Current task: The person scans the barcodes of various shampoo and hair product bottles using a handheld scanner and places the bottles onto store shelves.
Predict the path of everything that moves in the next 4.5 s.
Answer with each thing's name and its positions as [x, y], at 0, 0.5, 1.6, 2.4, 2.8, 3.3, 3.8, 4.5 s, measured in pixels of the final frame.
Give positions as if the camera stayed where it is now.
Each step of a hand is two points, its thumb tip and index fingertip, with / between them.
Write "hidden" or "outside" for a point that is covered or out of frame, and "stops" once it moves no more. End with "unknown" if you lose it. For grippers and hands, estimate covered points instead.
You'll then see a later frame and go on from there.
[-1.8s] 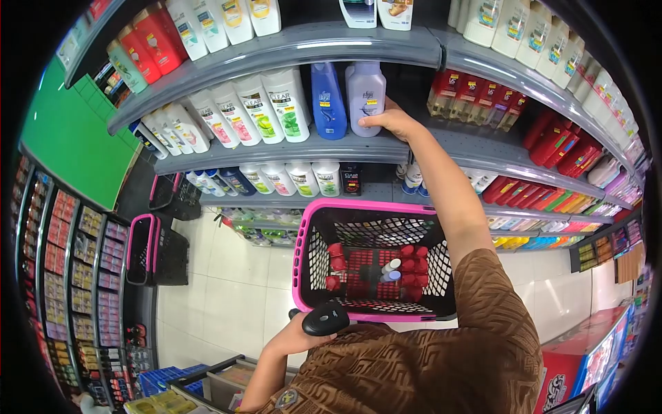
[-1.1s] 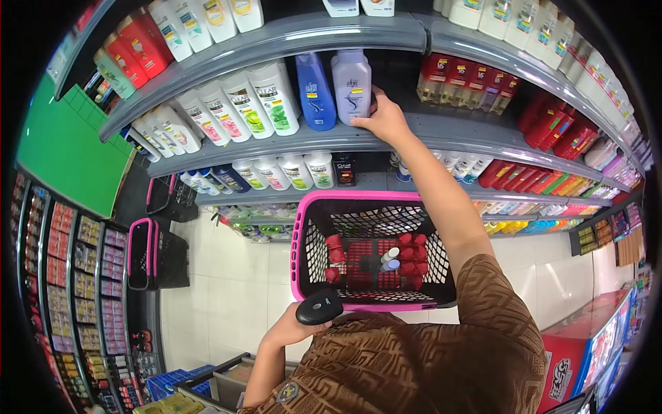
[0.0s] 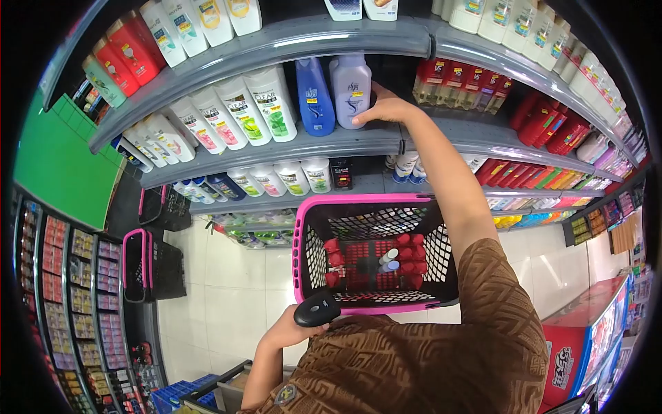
black handheld barcode scanner: [317, 309] [323, 314] [335, 307] [329, 314] [298, 312] [307, 310] [328, 300] [325, 268]
left hand: [329, 329]/[327, 317] [335, 331]/[331, 320] [346, 324]/[345, 312] [341, 332]/[338, 319] [306, 331]/[305, 322] [315, 327]/[312, 321] [342, 311]/[337, 308] [349, 290]/[341, 261]
right hand: [355, 121]/[361, 81] [347, 113]/[347, 84] [354, 133]/[371, 119] [372, 135]/[385, 120] [408, 289]/[417, 302] [409, 288]/[417, 289] [391, 266]/[391, 262] [420, 231]/[415, 228]

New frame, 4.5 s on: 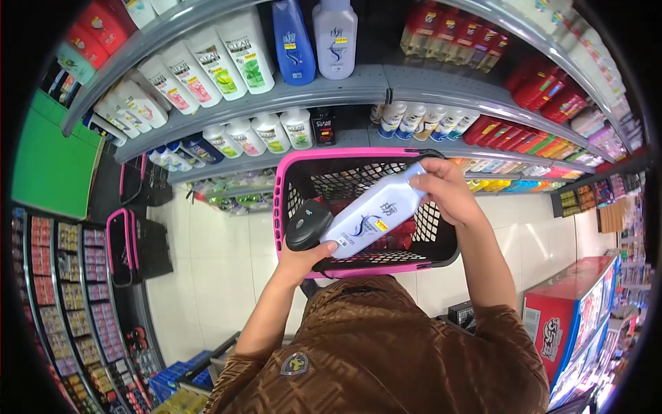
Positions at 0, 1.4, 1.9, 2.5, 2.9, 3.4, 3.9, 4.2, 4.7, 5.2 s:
black handheld barcode scanner: [307, 225] [351, 273] [353, 285] [352, 289] [347, 291] [349, 284] [358, 283] [340, 289] [295, 285] [248, 300]
lavender shampoo bottle: [373, 213] [410, 204] [403, 47] [380, 38] [376, 39] [374, 39] [372, 40] [375, 39] [376, 47] [376, 47]
left hand: [335, 248]/[326, 217] [365, 300]/[364, 274] [378, 305]/[369, 286] [374, 308]/[365, 291] [370, 310]/[361, 294] [371, 304]/[363, 284] [378, 306]/[370, 283] [360, 307]/[353, 286] [312, 303]/[307, 291] [265, 318]/[261, 306]
right hand: [413, 180]/[407, 177] [430, 191]/[391, 210] [403, 42]/[393, 45] [374, 45]/[382, 32] [372, 60]/[378, 47] [371, 63]/[371, 47] [371, 64]/[371, 48] [387, 59]/[393, 43] [381, 227]/[384, 210] [364, 217]/[368, 205]

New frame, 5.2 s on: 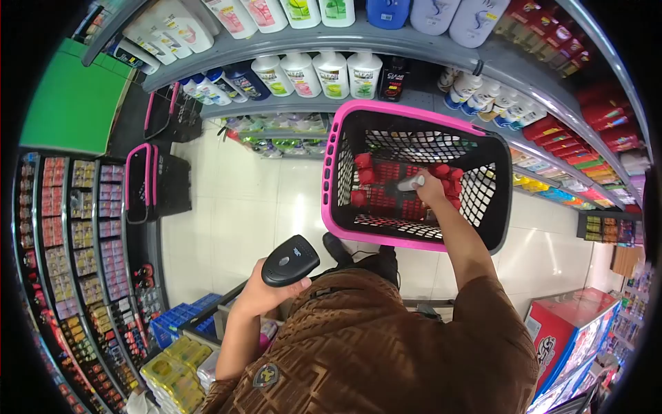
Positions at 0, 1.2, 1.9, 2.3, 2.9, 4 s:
black handheld barcode scanner: [290, 261] [285, 318] [302, 299] [341, 274] [441, 255] [439, 282]
white shampoo bottle: [412, 183] [380, 251] [367, 251] [464, 212] [540, 44] [487, 6]
left hand: [308, 284]/[304, 269] [282, 334]/[290, 310] [295, 322]/[315, 289] [344, 306]/[348, 279] [455, 281]/[450, 255] [455, 303]/[444, 289]
right hand: [414, 185]/[420, 173] [415, 260]/[362, 223] [385, 252]/[351, 240] [485, 213]/[445, 207] [548, 60]/[554, 46] [486, 5]/outside

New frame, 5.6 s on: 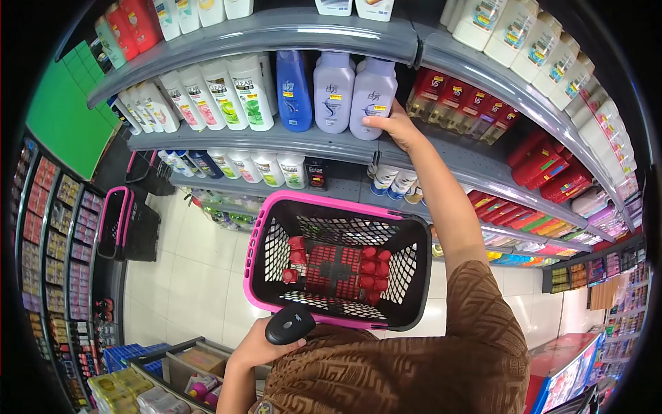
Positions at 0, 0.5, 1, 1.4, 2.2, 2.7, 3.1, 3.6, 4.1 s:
black handheld barcode scanner: [290, 324] [274, 321] [307, 291] [336, 304] [415, 317] [424, 299] [416, 331] [379, 323] [385, 316]
lavender shampoo bottle: [372, 99] [367, 124] stops
left hand: [305, 346]/[301, 331] [287, 344]/[286, 326] [299, 321]/[312, 290] [279, 323]/[298, 305] [323, 288]/[329, 278] [360, 291]/[358, 285] [364, 345]/[361, 342] [333, 334]/[333, 330] [314, 301]/[312, 298]
right hand: [365, 121]/[371, 93] [378, 140]/[402, 108] [283, 314]/[297, 295] [309, 308]/[313, 304] [398, 327]/[407, 318] [411, 312]/[412, 312] [405, 352]/[405, 337] [376, 342]/[375, 327] [368, 337]/[374, 331]

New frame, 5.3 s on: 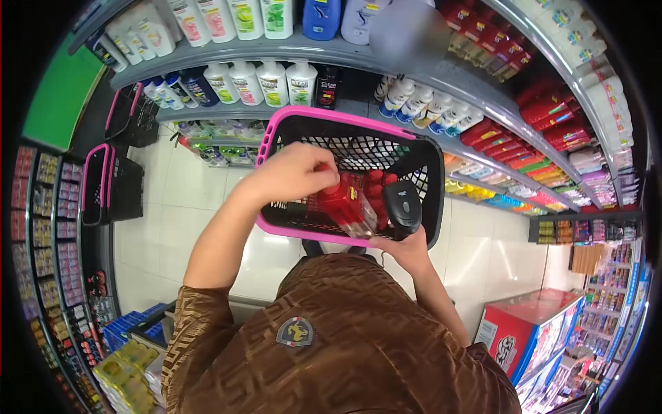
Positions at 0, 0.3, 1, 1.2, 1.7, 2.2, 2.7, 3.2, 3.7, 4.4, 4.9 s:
black handheld barcode scanner: [402, 207] [418, 211] [398, 218] [406, 245] [447, 234] [431, 253] [385, 258] [413, 258] [484, 226] [515, 220] [516, 216]
red pump bottle with purple label: [346, 204] [357, 200] [336, 192] [348, 187] [401, 174] [381, 177] [326, 191] [353, 208] [467, 173] [532, 90] [520, 78]
left hand: [330, 181]/[331, 177] [315, 142]/[333, 136] [325, 194]/[349, 197] [324, 184]/[368, 188] [387, 179]/[408, 173] [332, 167]/[410, 162] [294, 175]/[372, 169] [317, 188]/[388, 181] [462, 204]/[443, 158] [526, 102]/[520, 72] [511, 95]/[496, 79]
right hand: [373, 241]/[386, 214] [377, 247]/[391, 223] [391, 243]/[393, 230] [399, 266]/[400, 239] [435, 252]/[437, 231] [431, 271]/[432, 237] [388, 275]/[389, 247] [407, 276]/[410, 251] [469, 238]/[471, 231] [511, 226]/[509, 226] [512, 224]/[510, 220]

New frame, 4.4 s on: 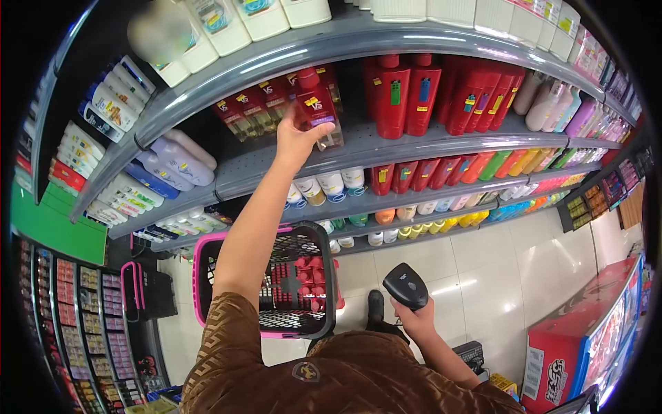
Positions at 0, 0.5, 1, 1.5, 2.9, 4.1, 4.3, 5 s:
black handheld barcode scanner: [405, 287] [409, 280] [402, 276] [400, 287] [394, 289] [333, 358] [324, 347] [242, 312]
red pump bottle with purple label: [319, 111] [325, 100] [326, 98] [325, 99] [326, 101] [304, 113] stops
red pump bottle with gold label: hidden hidden hidden hidden hidden [315, 294] [301, 297] [205, 305]
left hand: [334, 127]/[311, 97] [338, 126]/[318, 120] [342, 126]/[318, 126] [337, 130]/[319, 128] [333, 131]/[318, 128] [318, 290]/[322, 287] [304, 301]/[306, 293] [170, 276]/[180, 266]
right hand: [394, 300]/[394, 299] [398, 295]/[398, 290] [391, 292]/[393, 288] [387, 301]/[389, 300] [383, 303]/[384, 300] [318, 362]/[322, 359] [310, 353]/[315, 350] [229, 337]/[242, 315]

